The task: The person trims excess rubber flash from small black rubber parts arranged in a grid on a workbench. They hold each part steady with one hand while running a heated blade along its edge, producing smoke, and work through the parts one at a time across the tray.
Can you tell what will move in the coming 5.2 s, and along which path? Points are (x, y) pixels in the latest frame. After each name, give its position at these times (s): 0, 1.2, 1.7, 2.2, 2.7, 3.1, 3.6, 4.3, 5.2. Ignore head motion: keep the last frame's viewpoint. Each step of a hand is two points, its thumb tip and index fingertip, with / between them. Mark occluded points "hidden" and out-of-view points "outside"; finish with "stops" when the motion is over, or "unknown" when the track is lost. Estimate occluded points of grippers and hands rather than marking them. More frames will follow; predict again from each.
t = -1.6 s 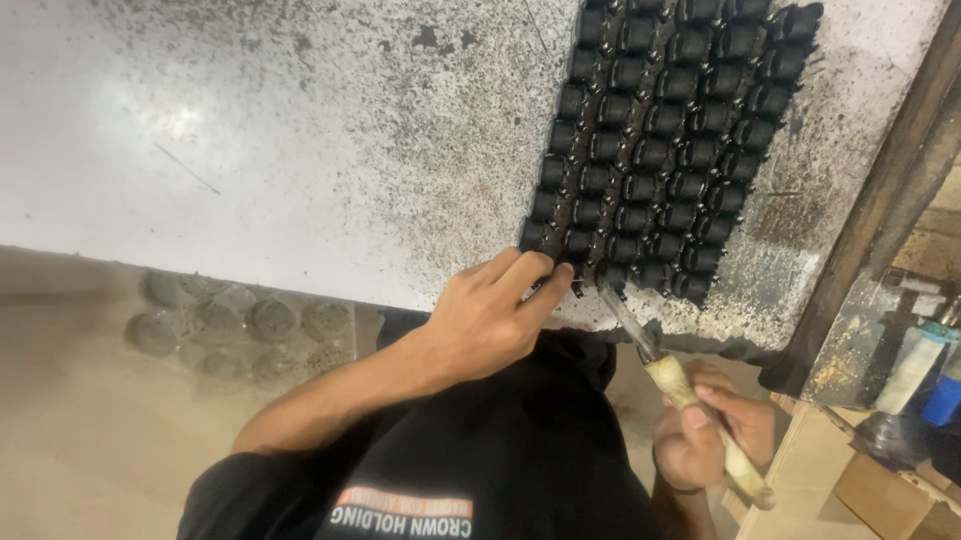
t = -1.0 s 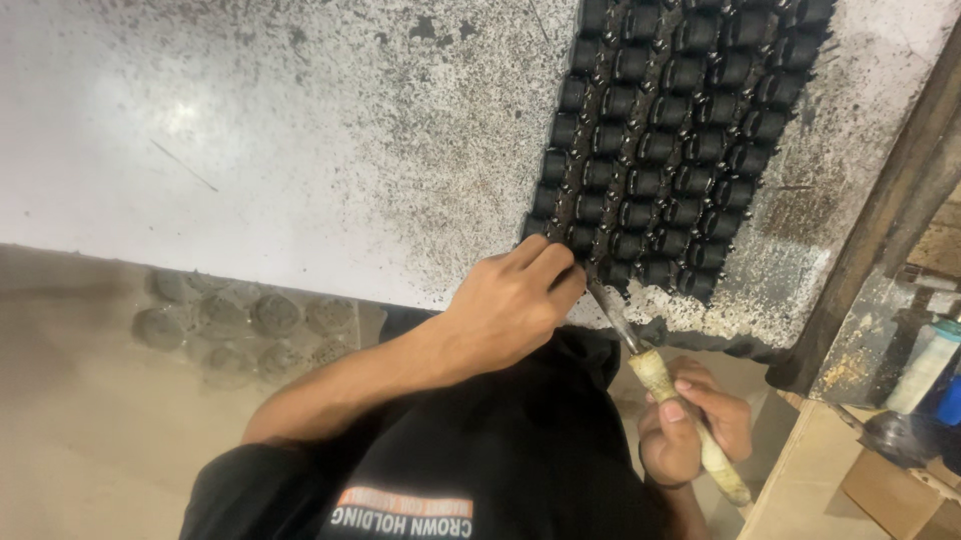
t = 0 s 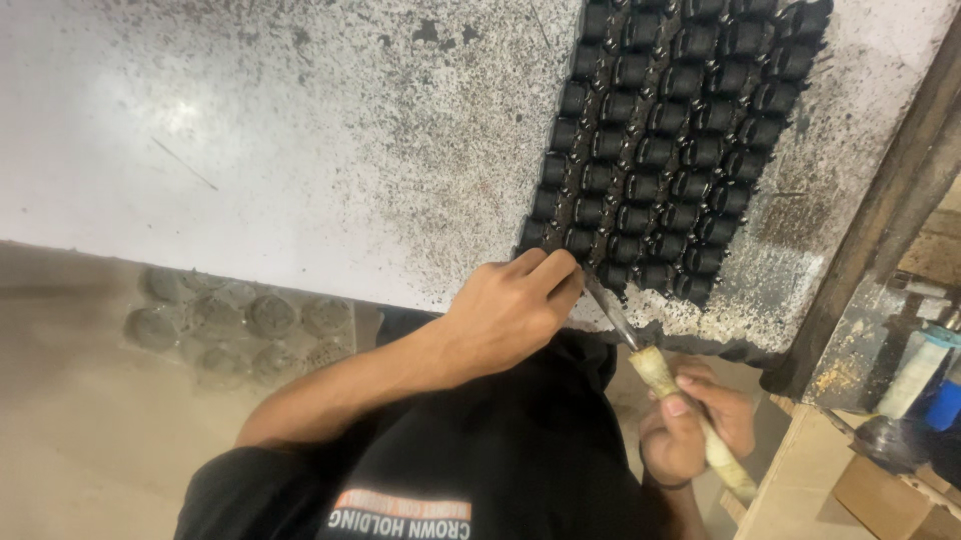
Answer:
cream-handled soldering iron: (662, 380) (745, 381) (680, 394) (691, 388) (690, 391) (693, 394) (716, 400) (687, 365) (712, 358)
left hand: (559, 305)/(571, 275) (553, 337)/(556, 318) (576, 309)/(604, 279) (592, 311)/(609, 283) (581, 308)/(609, 280) (581, 308)/(609, 283) (595, 302)/(614, 274) (591, 281)/(613, 249) (596, 281)/(612, 259)
right hand: (677, 399)/(693, 384) (774, 410)/(773, 378) (692, 418)/(699, 396) (714, 410)/(704, 388) (711, 412)/(703, 400) (706, 419)/(702, 403) (728, 428)/(741, 416) (697, 388)/(716, 378) (734, 382)/(735, 367)

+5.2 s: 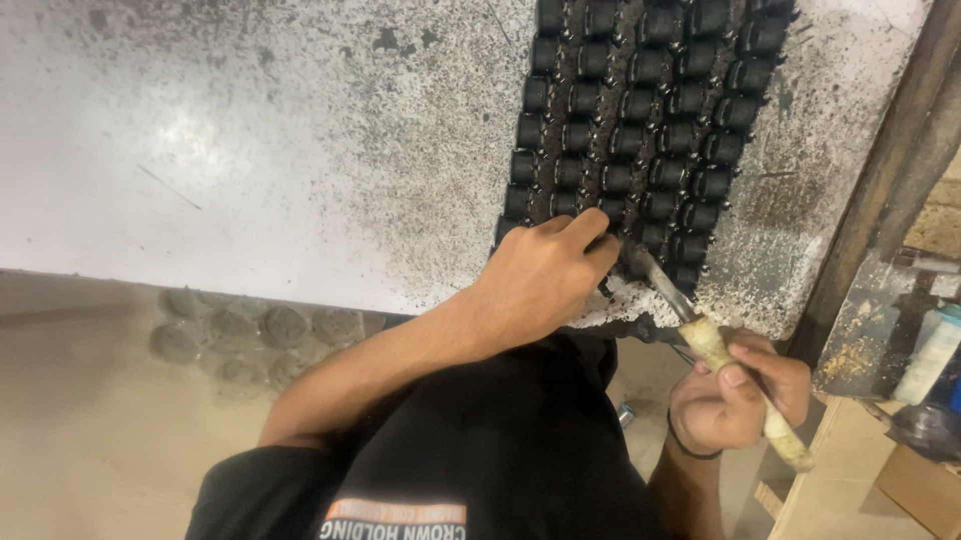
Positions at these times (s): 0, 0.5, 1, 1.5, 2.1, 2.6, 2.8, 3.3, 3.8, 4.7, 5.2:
cream-handled soldering iron: (713, 348) (698, 352) (700, 352) (712, 320) (709, 310) (714, 305) (712, 308) (704, 312) (802, 328) (910, 333) (904, 327)
white and teal soldering iron: (931, 349) (931, 349) (931, 349) (931, 349) (931, 349) (931, 349) (931, 349) (931, 349) (931, 349) (931, 349) (932, 315)
thin solder wire: hidden hidden hidden hidden hidden hidden hidden hidden (627, 209) (636, 398) (660, 422)
left hand: (584, 275)/(599, 252) (583, 273)/(599, 250) (590, 276)/(605, 248) (599, 235)/(638, 184) (592, 243)/(602, 225) (591, 242)/(608, 212) (593, 237)/(611, 209) (591, 230)/(609, 210) (591, 235)/(605, 215) (595, 386)/(638, 390) (623, 414)/(657, 411)
right hand: (736, 371)/(738, 356) (730, 373)/(734, 358) (732, 378)/(744, 362) (735, 339)/(742, 323) (737, 334)/(743, 313) (744, 327)/(742, 313) (743, 327)/(743, 314) (733, 330)/(741, 315) (825, 350)/(835, 329) (846, 347)/(884, 341) (894, 303)/(928, 308)

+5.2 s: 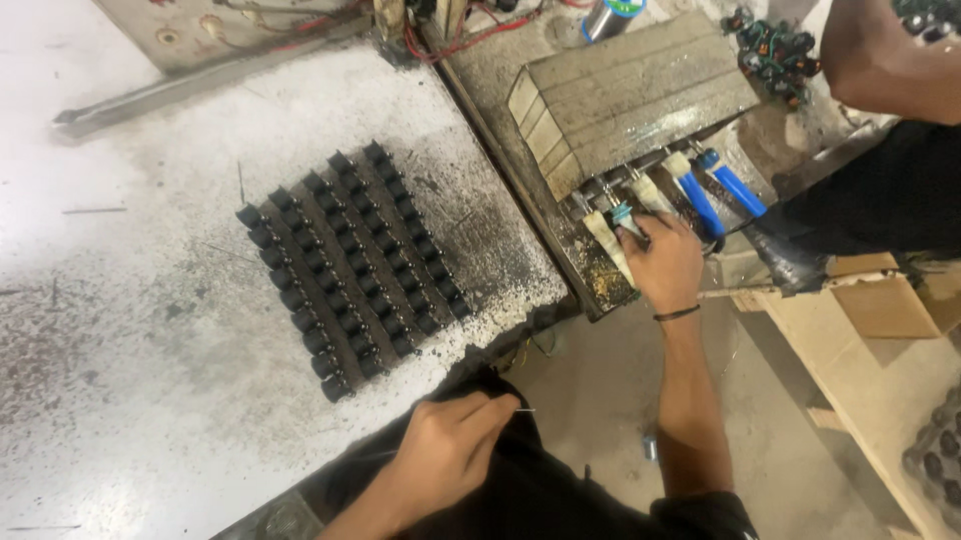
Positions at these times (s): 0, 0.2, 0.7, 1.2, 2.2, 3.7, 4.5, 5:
white and teal soldering iron: (628, 224) (674, 252) (624, 237) stops
blue soldering iron with wide cream tape: (652, 195) (652, 195) (651, 199) (583, 331) (425, 147) (422, 180) (416, 181) (439, 191)
thin solder wire: (522, 409) (516, 408) (525, 411) (557, 365) hidden hidden hidden (332, 197)
left hand: (498, 425)/(512, 403) (494, 420)/(505, 400) (493, 427)/(511, 406) (542, 374)/(545, 367) (230, 119)/(247, 112) (318, 201)/(327, 193) (322, 194)/(323, 189) (313, 226)/(318, 199)
right hand: (622, 231)/(638, 220) (660, 258)/(679, 247) (650, 212)/(661, 196) (582, 346)/(602, 326) (458, 160)/(427, 132) (447, 182)/(437, 173) (440, 186)/(429, 174) (464, 193)/(453, 187)

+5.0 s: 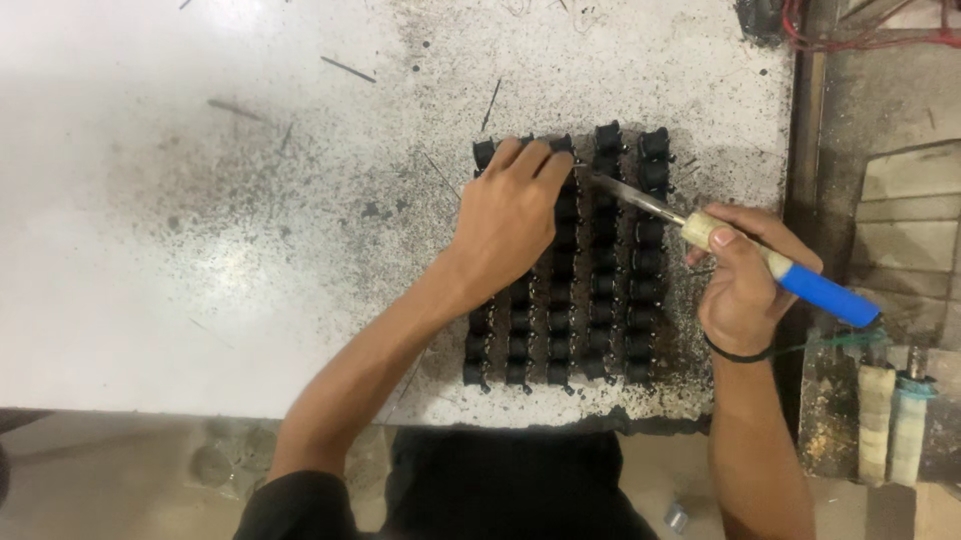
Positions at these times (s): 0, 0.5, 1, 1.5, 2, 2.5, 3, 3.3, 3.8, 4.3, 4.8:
blue soldering iron with wide cream tape: (721, 240) (713, 238) (719, 243) (711, 242) (707, 233) (700, 288) (698, 281) (701, 282) (711, 281) (700, 280) (698, 320)
thin solder wire: (578, 165) hidden hidden hidden hidden hidden hidden hidden hidden hidden (578, 228)
left hand: (539, 187)/(562, 160) (556, 186)/(568, 178) (553, 197)/(563, 187) (559, 186)/(565, 180) (563, 177)/(563, 173) (538, 198)/(566, 173) (562, 206)/(567, 201) (561, 209)/(564, 205) (561, 208)/(565, 203) (569, 203)/(568, 196) (548, 242)/(572, 227)
right hand: (729, 235)/(716, 215) (721, 233)/(709, 215) (728, 237)/(714, 224) (719, 237)/(705, 224) (713, 225)/(702, 210) (704, 285)/(698, 261) (709, 277)/(706, 254) (708, 276)/(697, 261) (722, 280)/(720, 258) (709, 276)/(701, 256) (707, 320)/(705, 300)

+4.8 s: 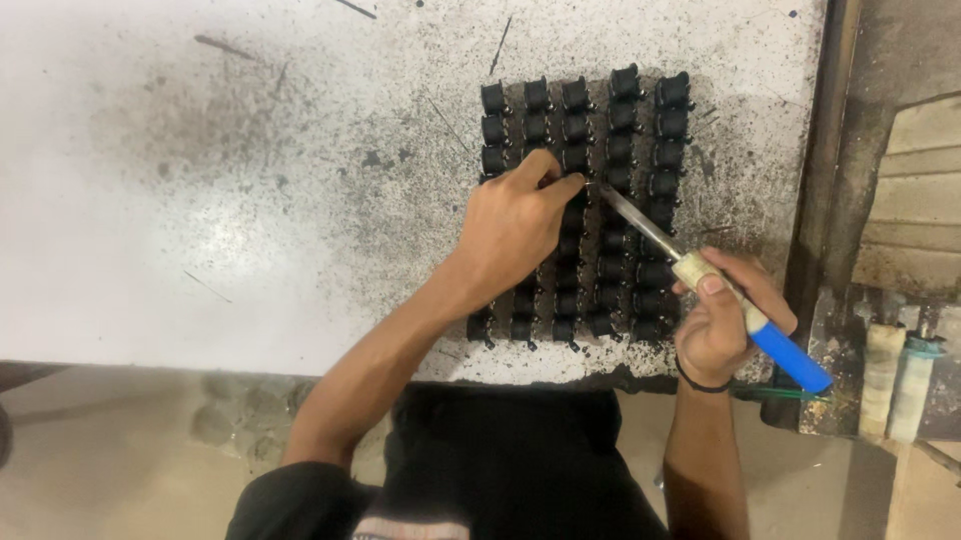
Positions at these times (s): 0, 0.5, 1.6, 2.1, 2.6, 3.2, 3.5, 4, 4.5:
blue soldering iron with wide cream tape: (706, 280) (712, 276) (716, 277) (723, 316) (699, 317) (701, 316) (716, 314) (701, 316) (768, 332)
left hand: (555, 198)/(581, 181) (565, 188)/(581, 183) (562, 198)/(577, 186) (564, 207)/(563, 196) (555, 232)/(576, 215) (563, 232)/(577, 218) (565, 234)/(575, 221) (559, 229)/(573, 216) (561, 228)/(560, 216)
right hand: (716, 279)/(714, 260) (724, 273)/(721, 250) (731, 277)/(729, 253) (744, 319)/(739, 294) (716, 317)/(714, 294) (715, 318)/(718, 297) (733, 315)/(730, 290) (713, 319)/(712, 292) (782, 339)/(774, 318)

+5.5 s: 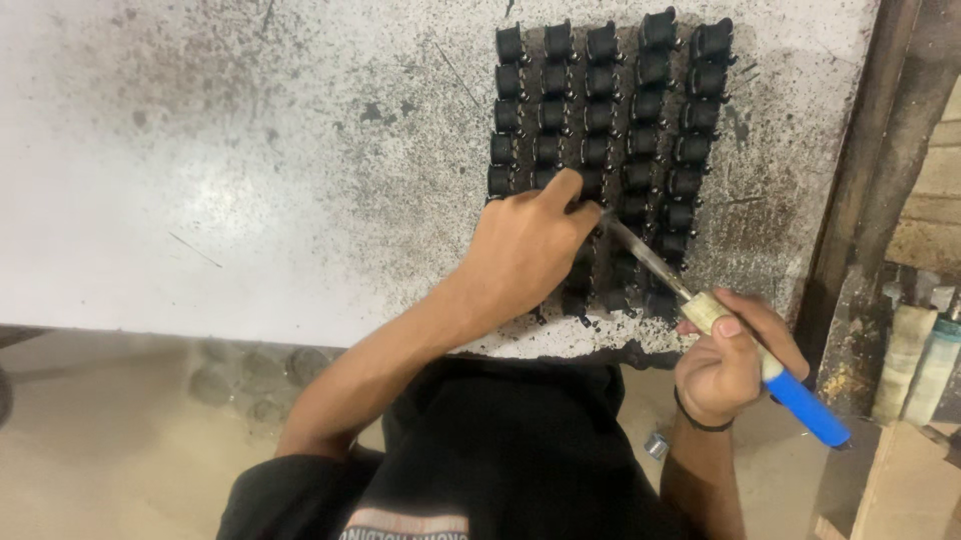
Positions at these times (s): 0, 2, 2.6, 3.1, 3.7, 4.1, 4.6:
blue soldering iron with wide cream tape: (716, 321) (808, 137) (795, 132) (801, 134) (804, 124) (802, 127) (797, 160)
thin solder wire: hidden hidden (674, 22) hidden hidden hidden (666, 56)
left hand: (571, 231)/(585, 214) outside outside (661, 14)/(670, 9) outside outside (649, 61)/(668, 47)
right hand: (734, 324)/(731, 300) (840, 117)/(833, 88) (814, 122)/(808, 97) (827, 115)/(811, 92) (827, 106)/(817, 81) (828, 114)/(821, 85) (816, 153)/(804, 132)

